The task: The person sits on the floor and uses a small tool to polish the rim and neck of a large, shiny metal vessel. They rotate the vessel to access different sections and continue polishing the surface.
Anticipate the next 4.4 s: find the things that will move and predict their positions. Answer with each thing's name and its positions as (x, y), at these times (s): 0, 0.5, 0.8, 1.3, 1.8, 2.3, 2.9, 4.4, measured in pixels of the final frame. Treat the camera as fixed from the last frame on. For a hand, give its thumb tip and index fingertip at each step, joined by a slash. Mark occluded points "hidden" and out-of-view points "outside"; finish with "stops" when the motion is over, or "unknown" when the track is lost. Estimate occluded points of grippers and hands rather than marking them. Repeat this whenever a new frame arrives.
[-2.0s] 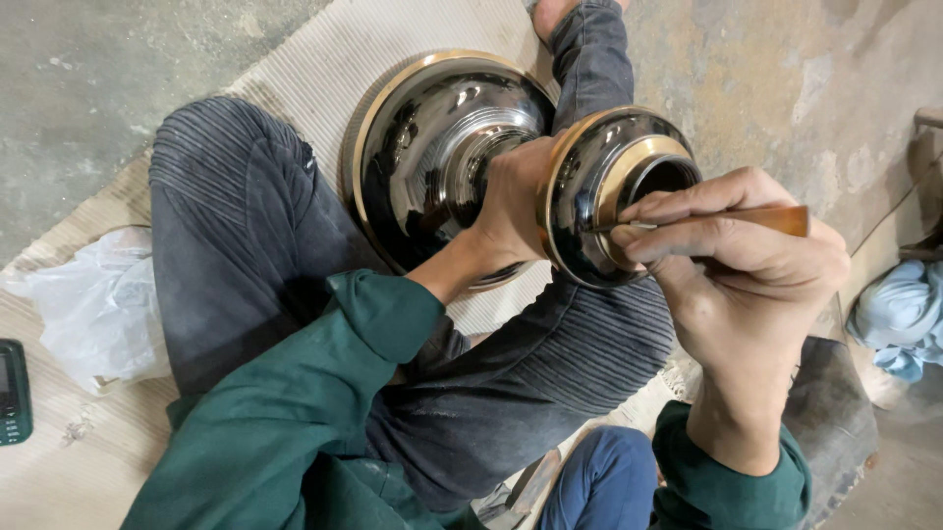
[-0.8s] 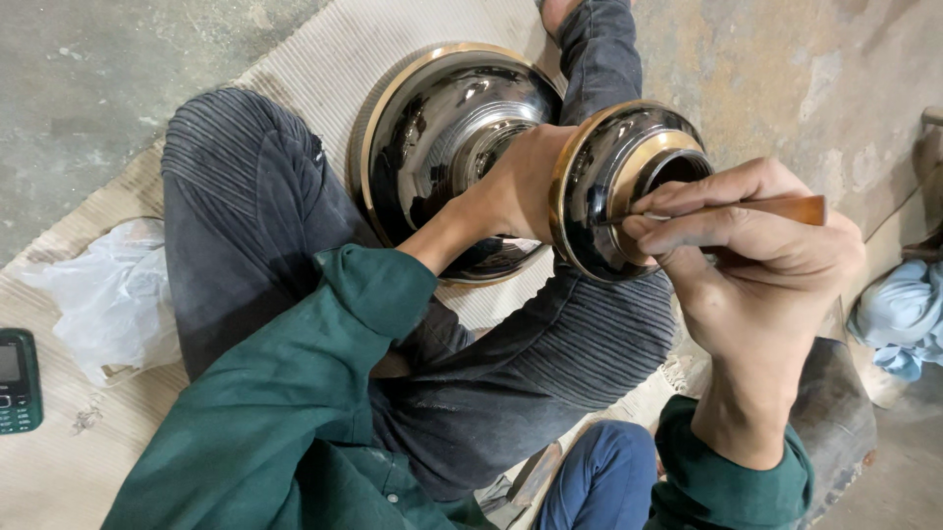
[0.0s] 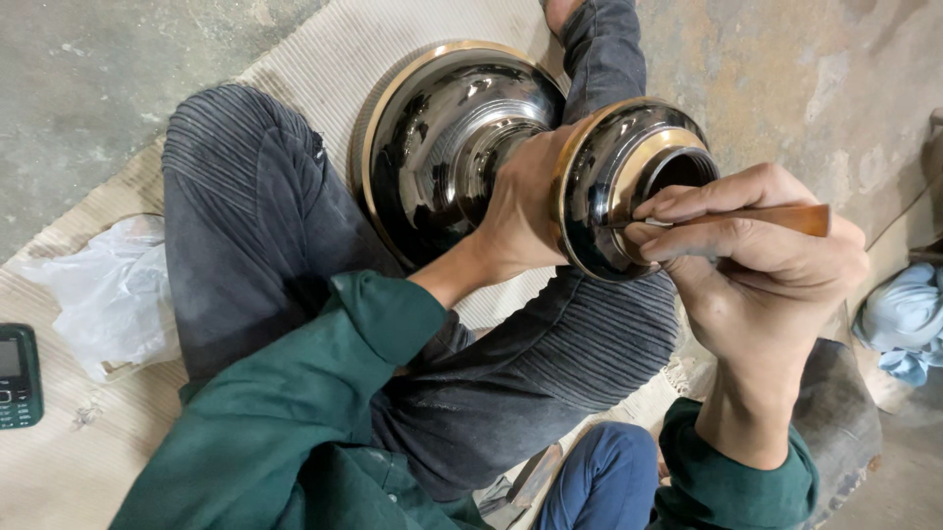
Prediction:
left hand: (621, 238)/(599, 125) (603, 225)/(593, 156) (598, 240)/(600, 160) (597, 232)/(599, 152) (597, 234)/(600, 153) (600, 236)/(598, 148) (623, 223)/(611, 125) (590, 224)/(607, 157)
right hand: (654, 225)/(649, 227) (649, 205)/(649, 209) (653, 196)/(659, 200) (648, 199)/(656, 198) (662, 215)/(653, 212) (645, 225)/(650, 228) (647, 222)/(653, 228) (668, 215)/(660, 215)

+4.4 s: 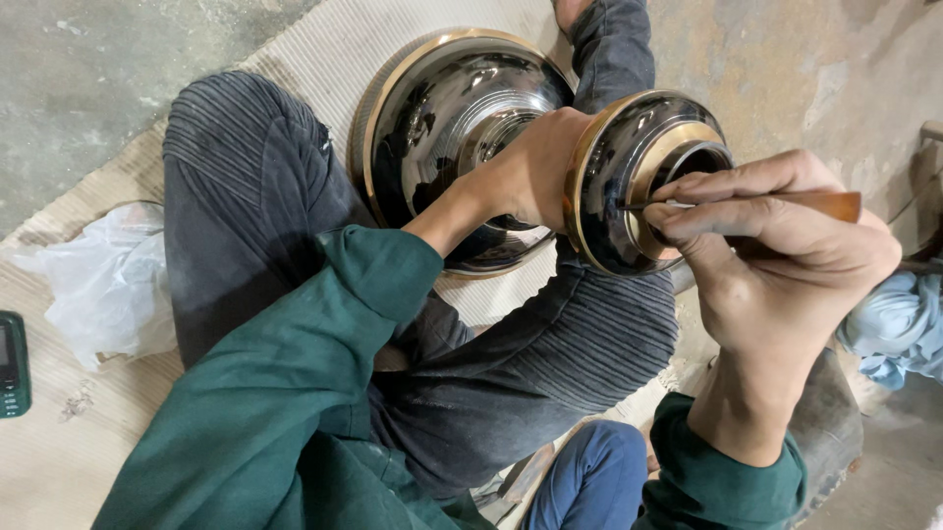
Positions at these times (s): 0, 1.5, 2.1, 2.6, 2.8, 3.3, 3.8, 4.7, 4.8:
small tool with orange-brown handle: (743, 208) (750, 219) (751, 208) (744, 209) (745, 208) (741, 217) (739, 220) (748, 223) (741, 229)
left hand: (596, 222)/(616, 156) (626, 225)/(609, 133) (592, 230)/(611, 169) (589, 227)/(612, 169) (590, 228)/(612, 167) (591, 222)/(606, 167) (588, 220)/(602, 168) (635, 222)/(617, 116) (627, 225)/(615, 123)
right hand: (681, 210)/(676, 208) (669, 227)/(682, 226) (679, 192)/(688, 196) (672, 194)/(680, 201) (677, 205)/(679, 208) (675, 214)/(673, 219) (663, 232)/(675, 231) (658, 237)/(676, 235) (654, 239)/(671, 237)

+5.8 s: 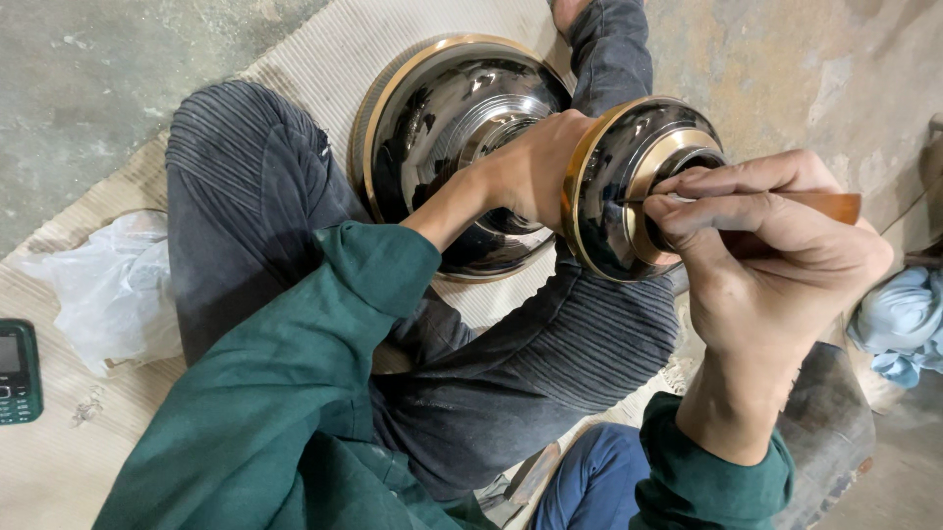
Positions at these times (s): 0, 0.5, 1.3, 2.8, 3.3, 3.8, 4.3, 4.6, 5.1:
shiny black and brass metal vessel: (491, 143) (487, 140) (483, 136) (484, 133) (484, 131) (484, 131) (486, 136) (482, 127) (487, 124)
small tool with orange-brown handle: (743, 205) (740, 210) (738, 217) (747, 200) (742, 205) (740, 213) (749, 224) (747, 197) (756, 185)
left hand: (592, 229)/(606, 173) (595, 230)/(607, 166) (600, 220)/(616, 145) (592, 217)/(609, 154) (595, 221)/(610, 146) (595, 224)/(610, 148) (624, 214)/(613, 119) (608, 200)/(607, 124) (593, 216)/(610, 151)
right hand: (674, 197)/(679, 203) (675, 217)/(666, 222) (657, 228)/(666, 234) (665, 185)/(679, 190) (672, 202)/(671, 210) (657, 215)/(667, 221) (663, 230)/(676, 238) (669, 190)/(670, 207) (669, 163)/(682, 173)

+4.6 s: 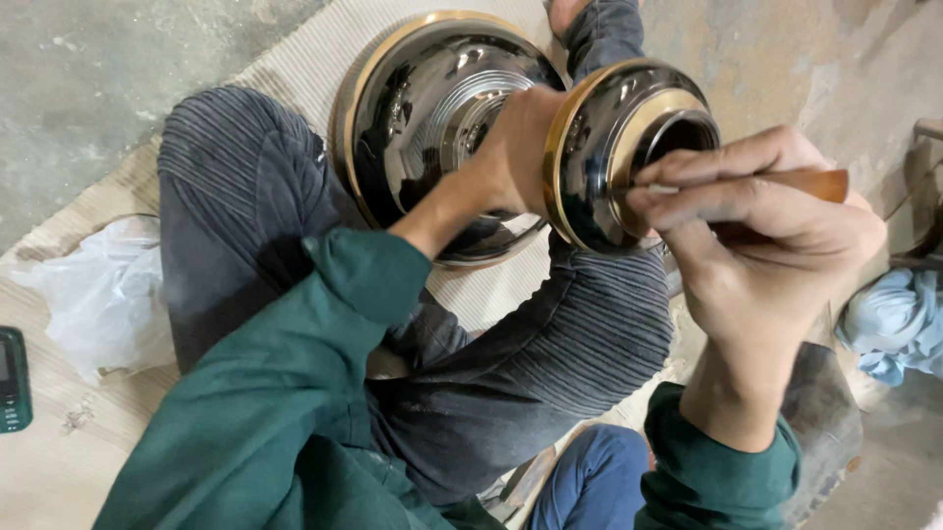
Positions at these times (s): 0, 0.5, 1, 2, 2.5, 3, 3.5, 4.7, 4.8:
small tool with orange-brown handle: (732, 187) (741, 174) (738, 181) (737, 199) (745, 207) (737, 177) (733, 179) (733, 196) (734, 201)
left hand: (601, 201)/(599, 127) (587, 216)/(602, 153) (588, 209)/(596, 152) (586, 205)/(591, 140) (620, 216)/(612, 88) (588, 204)/(611, 141) (584, 196)/(589, 141) stops
right hand: (658, 182)/(659, 198) (656, 156)/(669, 165) (684, 189)/(666, 190) (650, 200)/(661, 207) (656, 211)/(671, 220) (662, 163)/(663, 179) (680, 187)/(657, 188) (645, 205)/(658, 213) (646, 213)/(659, 221)

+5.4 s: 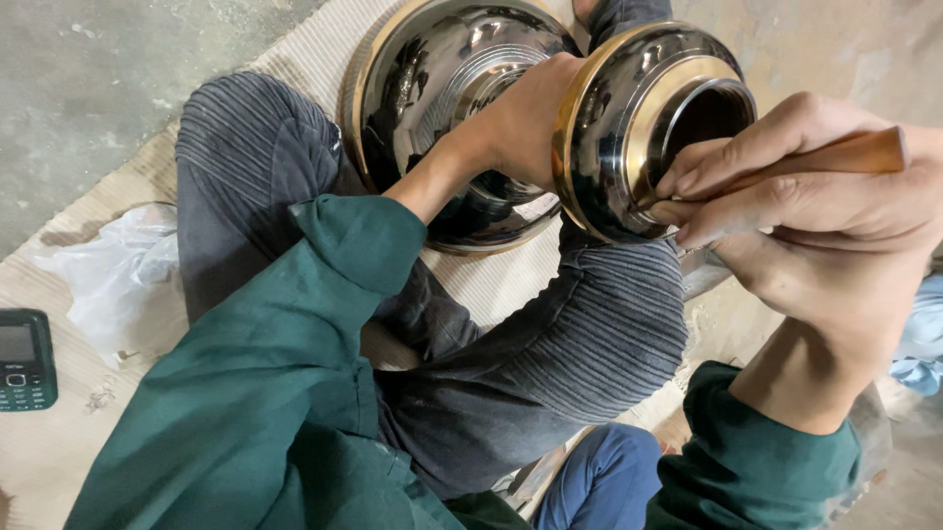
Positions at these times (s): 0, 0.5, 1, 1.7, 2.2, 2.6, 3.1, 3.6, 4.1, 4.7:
small tool with orange-brown handle: (772, 178) (789, 153) (750, 148) (745, 147) (744, 154) (741, 158) (736, 162) (758, 152) (746, 163) (782, 162)
left hand: (601, 187)/(604, 114) (602, 193)/(618, 98) (603, 194)/(618, 97) (596, 200)/(610, 98) (620, 194)/(616, 71) (627, 182)/(601, 83) (621, 178)/(607, 79) (621, 193)/(607, 97) (620, 186)/(597, 77) (617, 191)/(598, 79)
right hand: (694, 211)/(692, 214) (674, 152)/(738, 110) (641, 151)/(676, 122) (652, 154)/(657, 149) (666, 162)/(660, 155) (658, 171)/(658, 162) (651, 176)/(652, 168) (657, 152)/(681, 139) (638, 166)/(663, 152) (667, 155)/(697, 131)

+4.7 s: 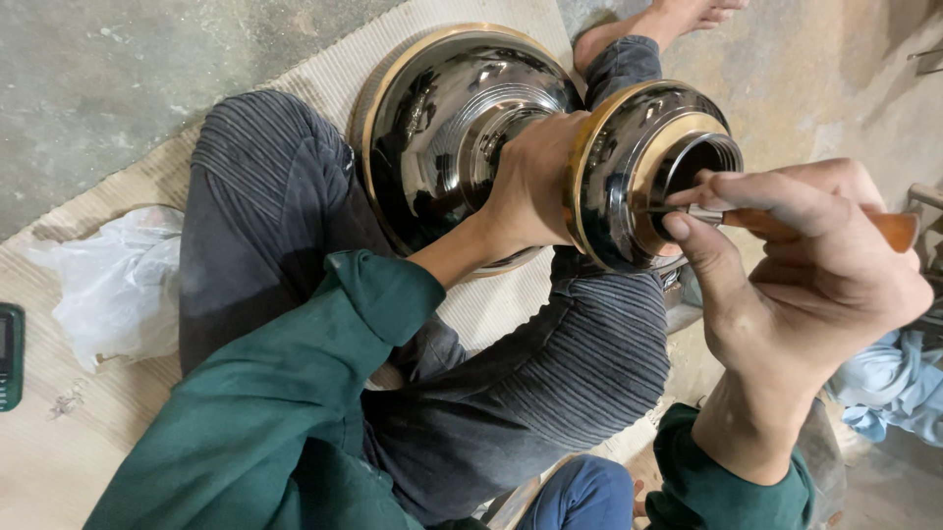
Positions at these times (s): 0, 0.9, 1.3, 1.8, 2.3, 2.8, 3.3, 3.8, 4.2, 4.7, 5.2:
small tool with orange-brown handle: (778, 221) (739, 220) (740, 225) (741, 223) (740, 221) (743, 219) (746, 222) (746, 226) (751, 227) (753, 219) (780, 179)
left hand: (619, 229)/(610, 128) (620, 231)/(608, 126) (627, 225)/(606, 125) (630, 224)/(613, 131) (621, 233)/(614, 142) (616, 235)/(603, 146) (613, 230)/(608, 150) (613, 232)/(608, 146) (616, 235)/(607, 142) (630, 222)/(608, 130) (612, 235)/(623, 164)
right hand: (679, 204)/(708, 188) (670, 221)/(657, 217) (668, 231)/(659, 219) (674, 236)/(656, 228) (676, 227)/(660, 225) (684, 235)/(660, 225) (691, 240)/(664, 229) (675, 238)/(662, 234) (670, 241)/(666, 237) (657, 223)/(668, 213) (682, 163)/(707, 158)

